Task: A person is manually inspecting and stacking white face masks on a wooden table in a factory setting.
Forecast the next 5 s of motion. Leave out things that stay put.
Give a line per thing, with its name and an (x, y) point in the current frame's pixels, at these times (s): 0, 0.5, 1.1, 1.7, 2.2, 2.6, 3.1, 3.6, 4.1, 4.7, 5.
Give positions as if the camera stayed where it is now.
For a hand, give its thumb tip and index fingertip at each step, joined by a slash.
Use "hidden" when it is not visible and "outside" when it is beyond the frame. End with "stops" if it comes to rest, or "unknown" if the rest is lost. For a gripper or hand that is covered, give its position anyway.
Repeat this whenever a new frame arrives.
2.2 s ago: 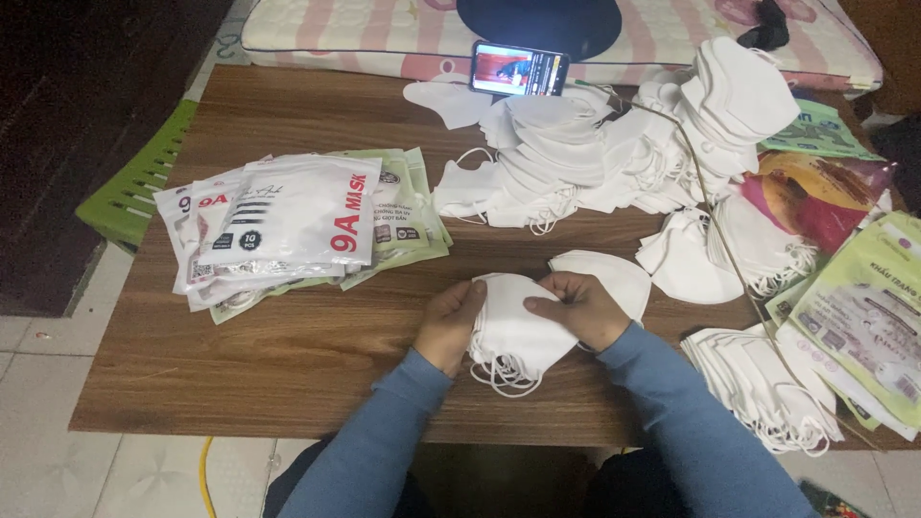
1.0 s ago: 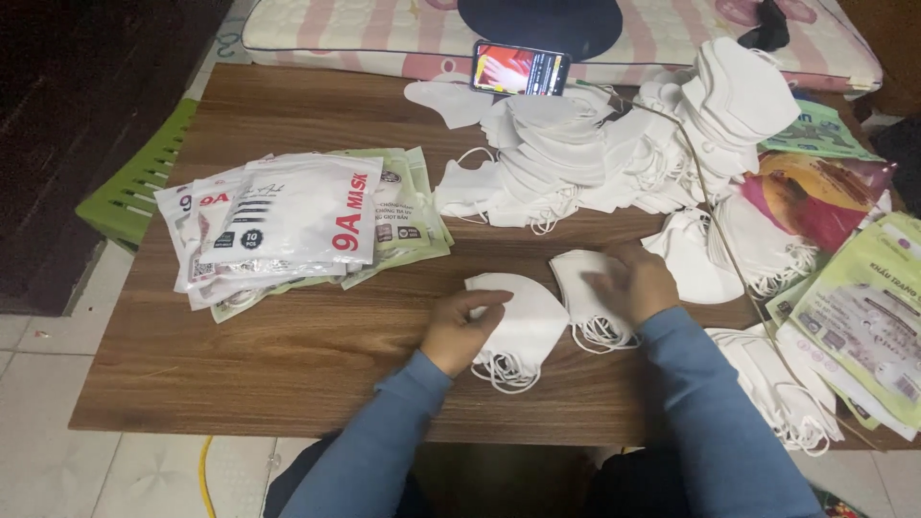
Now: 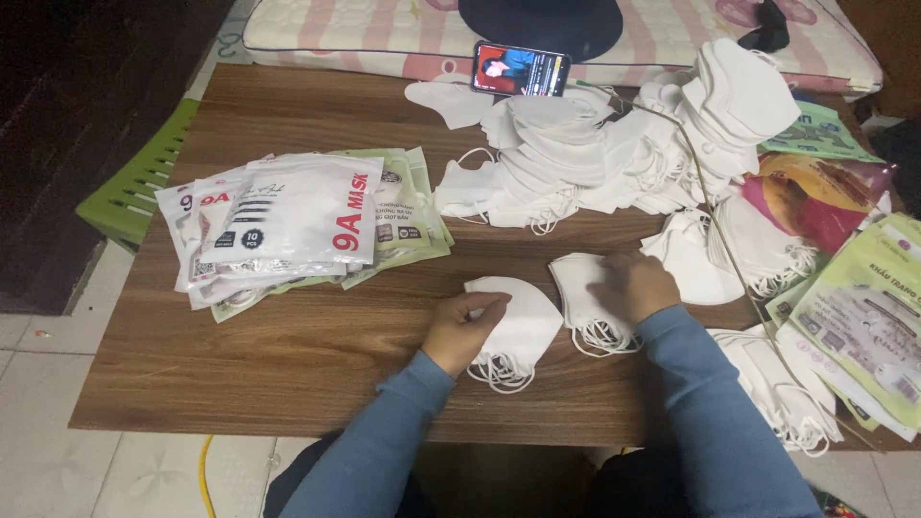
white face mask: (594, 291) (596, 292) (592, 292) (518, 326) (520, 329) (521, 329) (519, 329) (506, 323) hidden hidden hidden
white face mask: hidden hidden hidden (598, 292) (594, 293) (594, 293) (596, 293) (590, 297) (530, 331) (520, 327) (521, 328)
left hand: (508, 299)/(506, 296) (507, 301)/(506, 298) (504, 297)/(501, 296) (507, 296)/(505, 299) (508, 299)/(505, 303) (506, 299)/(505, 303) (508, 298)/(507, 303) (493, 288)/(493, 292) (495, 284)/(513, 295) (499, 291)/(505, 300) (500, 294)/(503, 302)
right hand: (596, 289)/(603, 266) (598, 293)/(605, 266) (585, 283)/(591, 269) (554, 290)/(556, 272) (589, 294)/(607, 260) (588, 293)/(602, 268) (589, 293)/(601, 277) (590, 285)/(596, 258) (530, 311)/(532, 295) (595, 293)/(603, 264) (596, 297)/(605, 267)

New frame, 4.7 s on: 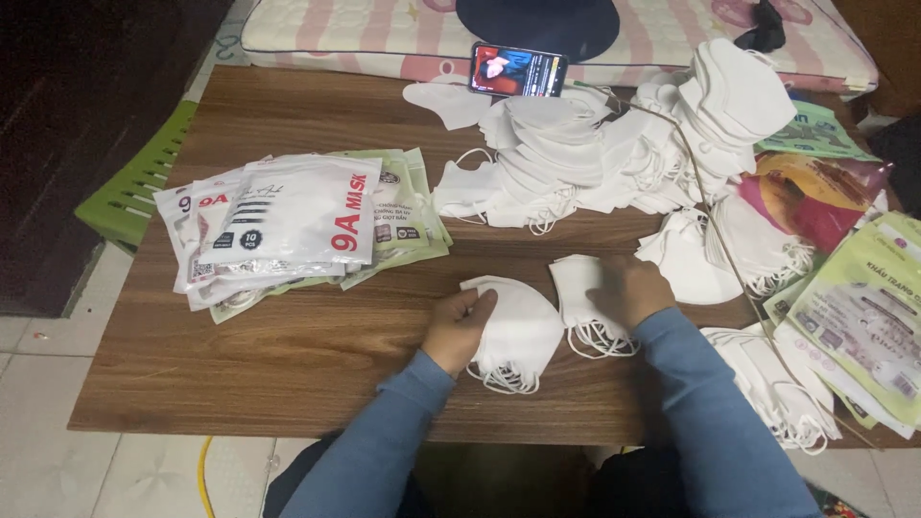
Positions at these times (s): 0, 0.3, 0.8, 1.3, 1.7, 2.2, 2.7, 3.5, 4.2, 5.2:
white face mask: (593, 292) (593, 294) (593, 292) (538, 321) (523, 326) (520, 325) (519, 325) hidden hidden hidden
white face mask: hidden hidden hidden (609, 286) (609, 286) (593, 295) (592, 294) (538, 316) (520, 321) (521, 323)
right hand: (592, 292)/(601, 264) (593, 296)/(603, 266) (597, 277)/(602, 265) (542, 308)/(543, 302) (523, 314)/(528, 308) (599, 294)/(609, 261) (597, 297)/(603, 274) (542, 303)/(550, 293) (591, 290)/(597, 266) (595, 292)/(614, 261)

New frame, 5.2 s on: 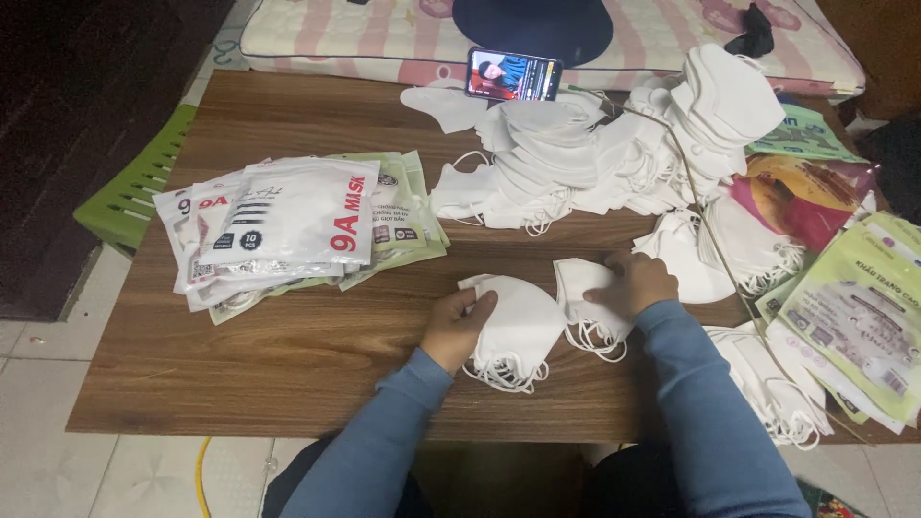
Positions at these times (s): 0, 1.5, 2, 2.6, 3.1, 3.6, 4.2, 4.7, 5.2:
stack of white face masks: (515, 328) (515, 335) (527, 346) (502, 343) (515, 317) (516, 323) (526, 350) (516, 326) (515, 326)
left hand: (499, 292)/(503, 295) (516, 299)/(501, 298) (516, 308)/(504, 308) (489, 303)/(472, 279) (485, 273)/(490, 282) (474, 270)/(476, 280) (523, 314)/(511, 299) (494, 284)/(503, 286) (492, 278)/(507, 282)
right hand: (591, 293)/(609, 262) (538, 297)/(536, 271) (596, 385)/(563, 341) (537, 352)/(516, 302) (513, 327)/(514, 310) (524, 339)/(518, 309) (530, 319)/(529, 293) (565, 314)/(556, 264) (554, 311)/(543, 292)

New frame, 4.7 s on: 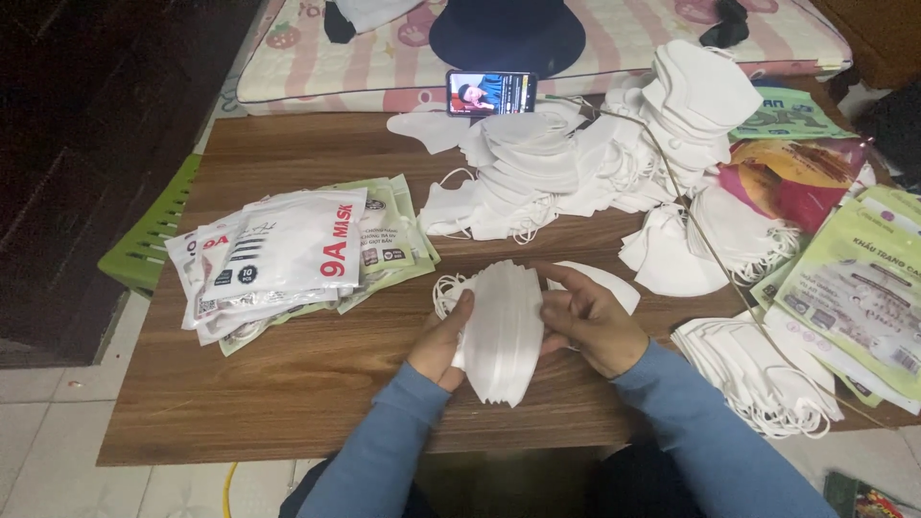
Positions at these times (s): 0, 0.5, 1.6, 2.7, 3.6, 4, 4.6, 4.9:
right hand: (540, 314)/(532, 267) (535, 312)/(524, 296) (531, 316)/(517, 304) (530, 314)/(516, 297) (529, 314)/(521, 285) (531, 312)/(517, 295) (527, 318)/(521, 286) (529, 319)/(520, 285)

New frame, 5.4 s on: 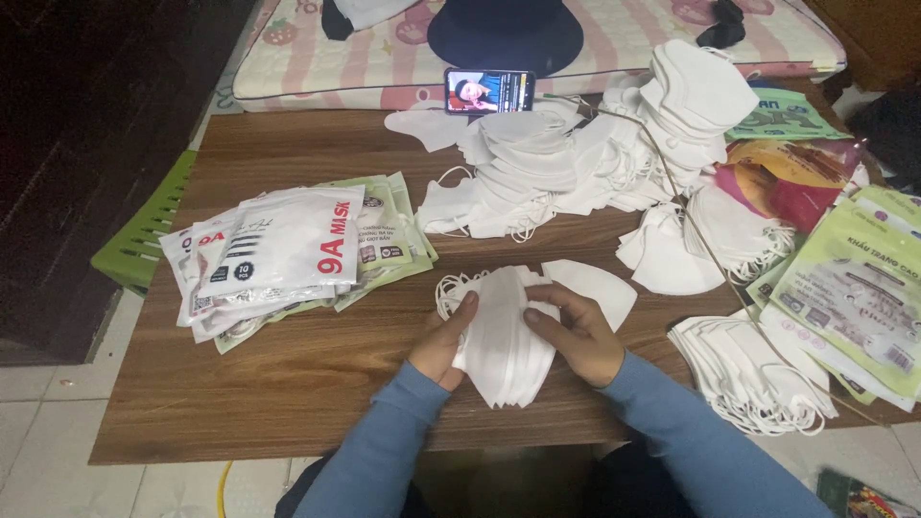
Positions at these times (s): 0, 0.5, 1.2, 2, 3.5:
stack of white face masks: (504, 334) (505, 334) (503, 334) (506, 333) (491, 304)
left hand: (479, 292)/(493, 293) (480, 292)/(491, 292) (476, 291)/(487, 288) (481, 291)/(493, 293) (423, 475)/(418, 474)
right hand: (529, 314)/(516, 295) (525, 313)/(516, 287) (521, 328)/(514, 285) (527, 316)/(516, 294) (511, 319)/(504, 299)

